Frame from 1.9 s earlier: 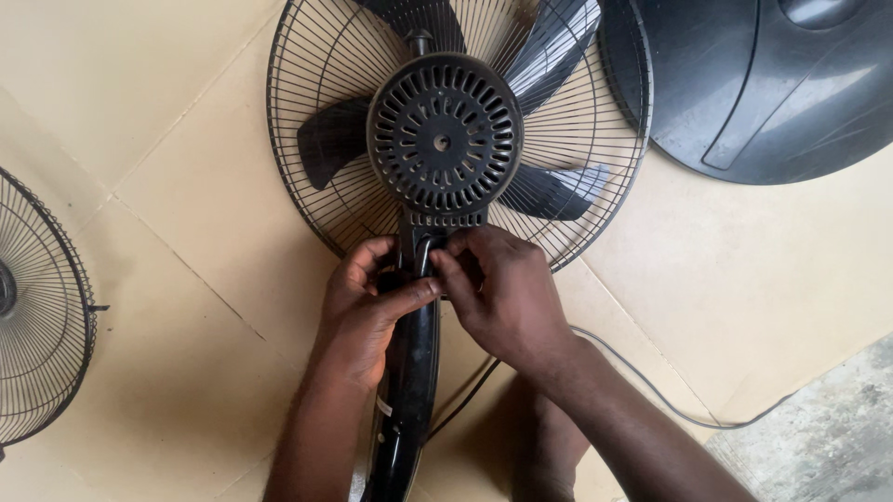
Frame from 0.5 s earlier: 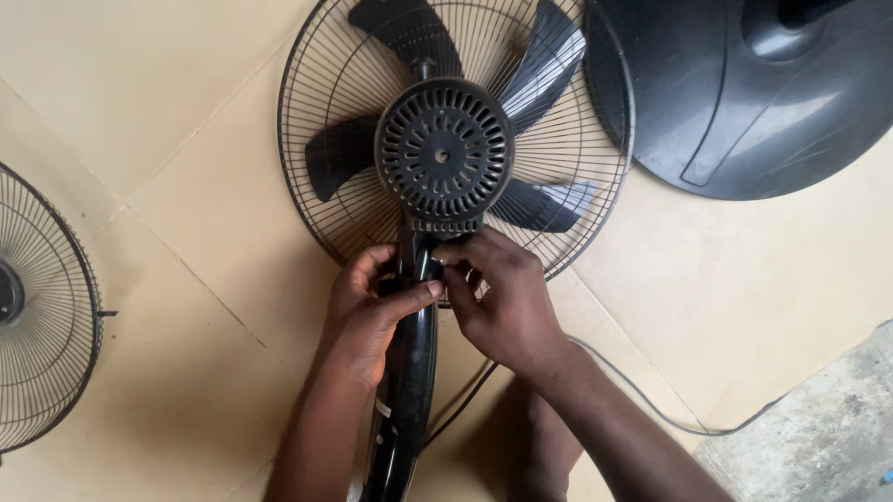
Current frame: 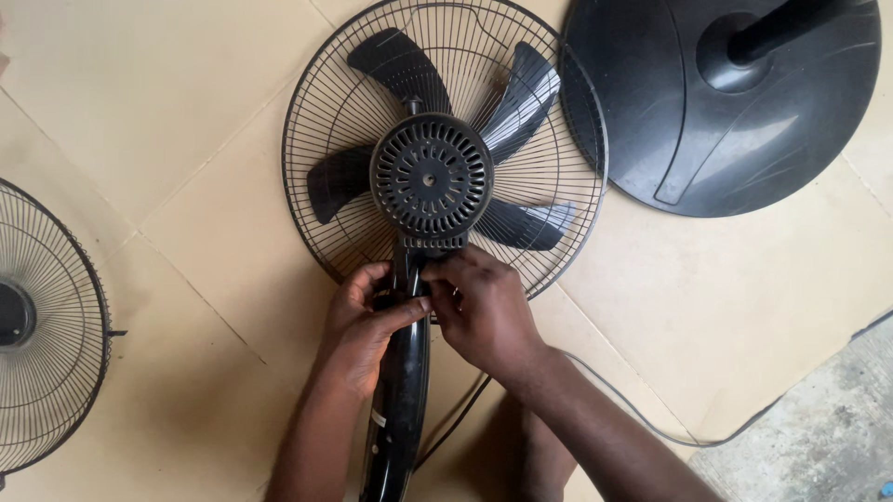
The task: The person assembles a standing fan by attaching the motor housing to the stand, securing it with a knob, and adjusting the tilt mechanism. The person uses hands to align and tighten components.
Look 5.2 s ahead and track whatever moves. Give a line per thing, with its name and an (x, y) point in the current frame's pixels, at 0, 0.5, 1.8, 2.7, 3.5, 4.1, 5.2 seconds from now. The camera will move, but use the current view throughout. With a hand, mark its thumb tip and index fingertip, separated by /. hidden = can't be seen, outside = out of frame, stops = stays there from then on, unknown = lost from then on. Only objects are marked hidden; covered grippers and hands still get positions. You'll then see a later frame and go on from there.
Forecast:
black plastic knob: (382, 300) (383, 302) (357, 290) (359, 297) (415, 328) (483, 333) (472, 301)
metal bolt: hidden hidden (426, 276) (453, 280) (437, 339) (446, 327) (453, 295)
left hand: (424, 303)/(402, 270) (424, 306)/(403, 269) (351, 294)/(344, 235) (347, 296)/(342, 241) (390, 328)/(356, 240) (471, 360)/(368, 223) (345, 308)/(340, 268)
right hand: (433, 287)/(426, 273) (431, 288)/(434, 276) (429, 291)/(428, 282) (472, 289)/(470, 292) (449, 349)/(476, 355) (500, 352)/(502, 333) (490, 306)/(488, 303)

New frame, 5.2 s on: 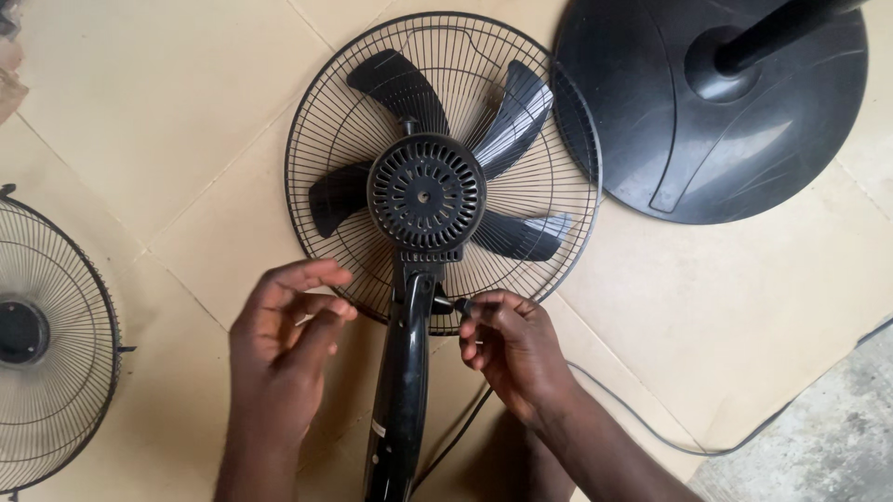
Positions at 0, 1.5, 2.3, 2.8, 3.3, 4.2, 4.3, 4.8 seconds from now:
metal bolt: (444, 301) (427, 286) hidden hidden hidden hidden hidden hidden
left hand: (337, 313)/(332, 274) (411, 304)/(400, 281) (413, 300)/(397, 278) (413, 301)/(399, 279) (410, 299)/(400, 278) (416, 302)/(414, 279) (416, 303)/(413, 278) (413, 301)/(404, 278)
right hand: (479, 311)/(477, 308) (430, 297)/(443, 299) (431, 286)/(443, 283) (423, 296)/(421, 276) (435, 297)/(432, 276) (441, 284)/(426, 272) (441, 283)/(425, 273) (436, 289)/(428, 272)

